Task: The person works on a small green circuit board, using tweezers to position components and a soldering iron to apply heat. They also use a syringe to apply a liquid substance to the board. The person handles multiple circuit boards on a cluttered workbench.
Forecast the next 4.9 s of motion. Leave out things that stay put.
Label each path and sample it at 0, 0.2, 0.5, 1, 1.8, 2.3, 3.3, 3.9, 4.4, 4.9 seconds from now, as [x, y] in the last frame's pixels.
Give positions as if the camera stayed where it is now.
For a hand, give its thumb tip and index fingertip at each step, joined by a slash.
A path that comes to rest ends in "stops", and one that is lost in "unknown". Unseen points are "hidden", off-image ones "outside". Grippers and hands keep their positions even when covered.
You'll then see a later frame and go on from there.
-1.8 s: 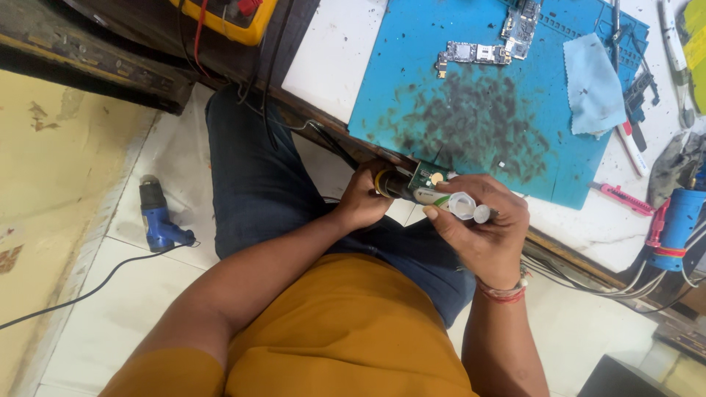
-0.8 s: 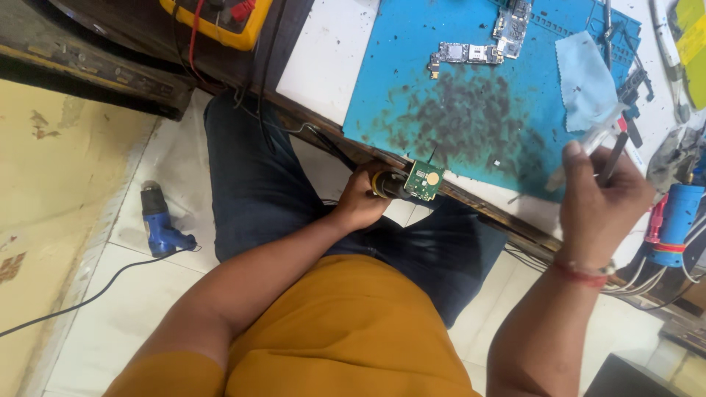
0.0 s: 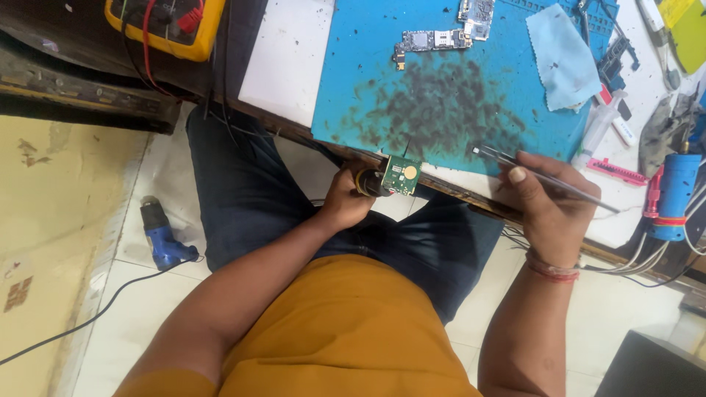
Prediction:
metal tweezers: [549, 180] [547, 179] [546, 178] [544, 179] [542, 182] [541, 184] [453, 211] [452, 211] [454, 212] [463, 211]
tiny silver connector component: [475, 150] [475, 150] [476, 151] [475, 152] [473, 155] [471, 155] [394, 191] stops
right hand: [518, 171]/[524, 159] [514, 173]/[524, 157] [512, 174]/[522, 157] [511, 172]/[520, 159] [507, 176]/[517, 162] [506, 178]/[517, 166] [420, 211]/[427, 195] [419, 211]/[426, 193] [420, 211]/[425, 194] [425, 209]/[433, 191]

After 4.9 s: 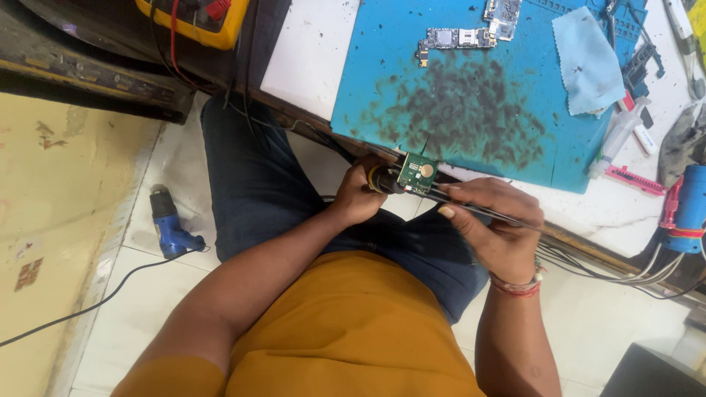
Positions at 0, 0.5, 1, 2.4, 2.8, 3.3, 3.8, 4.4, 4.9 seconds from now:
metal tweezers: [483, 211] [497, 171] [493, 172] [494, 172] [492, 171] stops
right hand: [444, 207]/[453, 189] [448, 179]/[448, 172] [440, 180]/[445, 178] [442, 181]/[447, 180] [441, 179]/[445, 179] [444, 177]/[447, 176] stops

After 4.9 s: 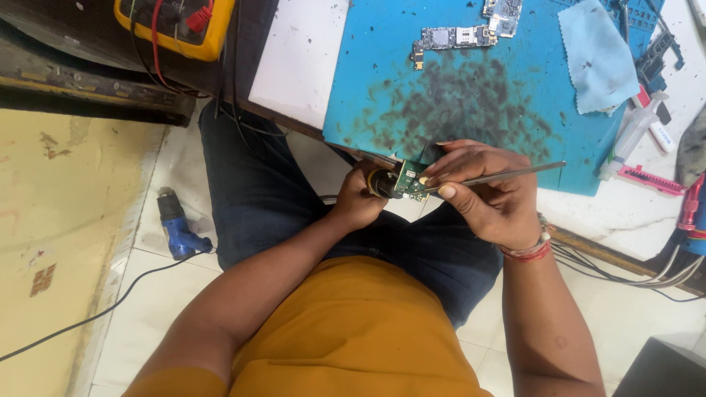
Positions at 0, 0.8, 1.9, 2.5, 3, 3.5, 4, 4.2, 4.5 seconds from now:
black and yellow hot air soldering tool: [381, 183] [380, 182] [335, 189] stops
left hand: [396, 186]/[395, 171] [386, 191]/[391, 168] [354, 205]/[352, 183] [357, 200]/[355, 181] [352, 206]/[354, 180] [350, 207]/[352, 181] [353, 204]/[353, 182] stops

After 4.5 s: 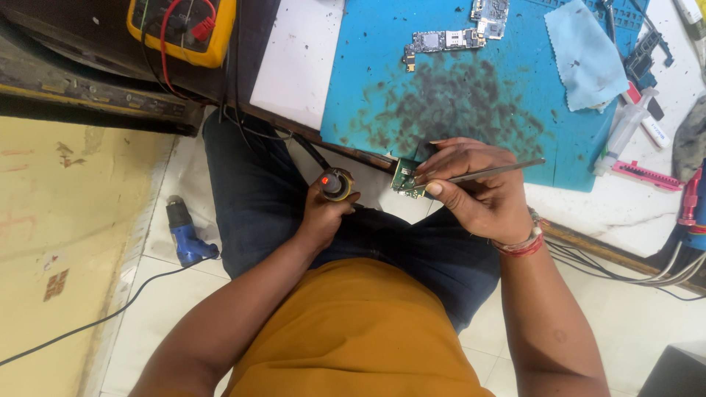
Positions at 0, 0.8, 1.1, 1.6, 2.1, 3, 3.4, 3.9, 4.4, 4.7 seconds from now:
black and yellow hot air soldering tool: [334, 185] [335, 183] [336, 183] [336, 183] [336, 183] [336, 182] [337, 181] [338, 182] [343, 184] [363, 191]
metal tweezers: [479, 175] [481, 172] [481, 172] [482, 172] [477, 178] [485, 171] [483, 171] [472, 181] [483, 179] [495, 204]
left hand: [356, 201]/[353, 182] [354, 201]/[352, 181] [353, 202]/[351, 181] [352, 202]/[352, 181] [352, 203]/[351, 180] [349, 206]/[351, 180] [350, 205]/[352, 179] [350, 205]/[351, 178] [356, 205]/[358, 184] [365, 206]/[374, 185]
right hand: [427, 184]/[434, 183] [431, 180]/[435, 179] [431, 181]/[436, 180] [432, 181]/[436, 181] [428, 188]/[432, 187] [433, 178]/[436, 179] [433, 179]/[436, 177] [425, 191]/[429, 191] [432, 189]/[436, 184] [446, 202]/[456, 183]

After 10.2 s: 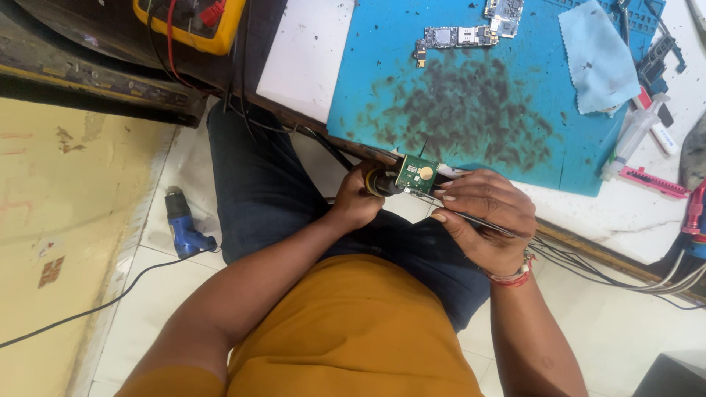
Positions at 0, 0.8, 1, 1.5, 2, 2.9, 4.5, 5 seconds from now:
black and yellow hot air soldering tool: [381, 182] [333, 203] [332, 198] [334, 195] [332, 195] [334, 193] [66, 7] hidden
metal tweezers: [471, 217] [498, 198] [500, 192] [491, 196] [492, 196] [492, 195] [502, 195] [507, 197]
left hand: [384, 193]/[394, 171] [347, 220]/[354, 194] [348, 218]/[353, 188] [348, 216]/[352, 191] [350, 215]/[355, 188] [348, 216]/[353, 191] [126, 46]/[97, 5] outside
right hand: [433, 213]/[446, 201] [454, 195]/[462, 185] [451, 190]/[458, 186] [444, 196]/[452, 192] [446, 195]/[453, 192] [444, 195]/[454, 193] [456, 197]/[464, 191] [462, 198]/[469, 192]

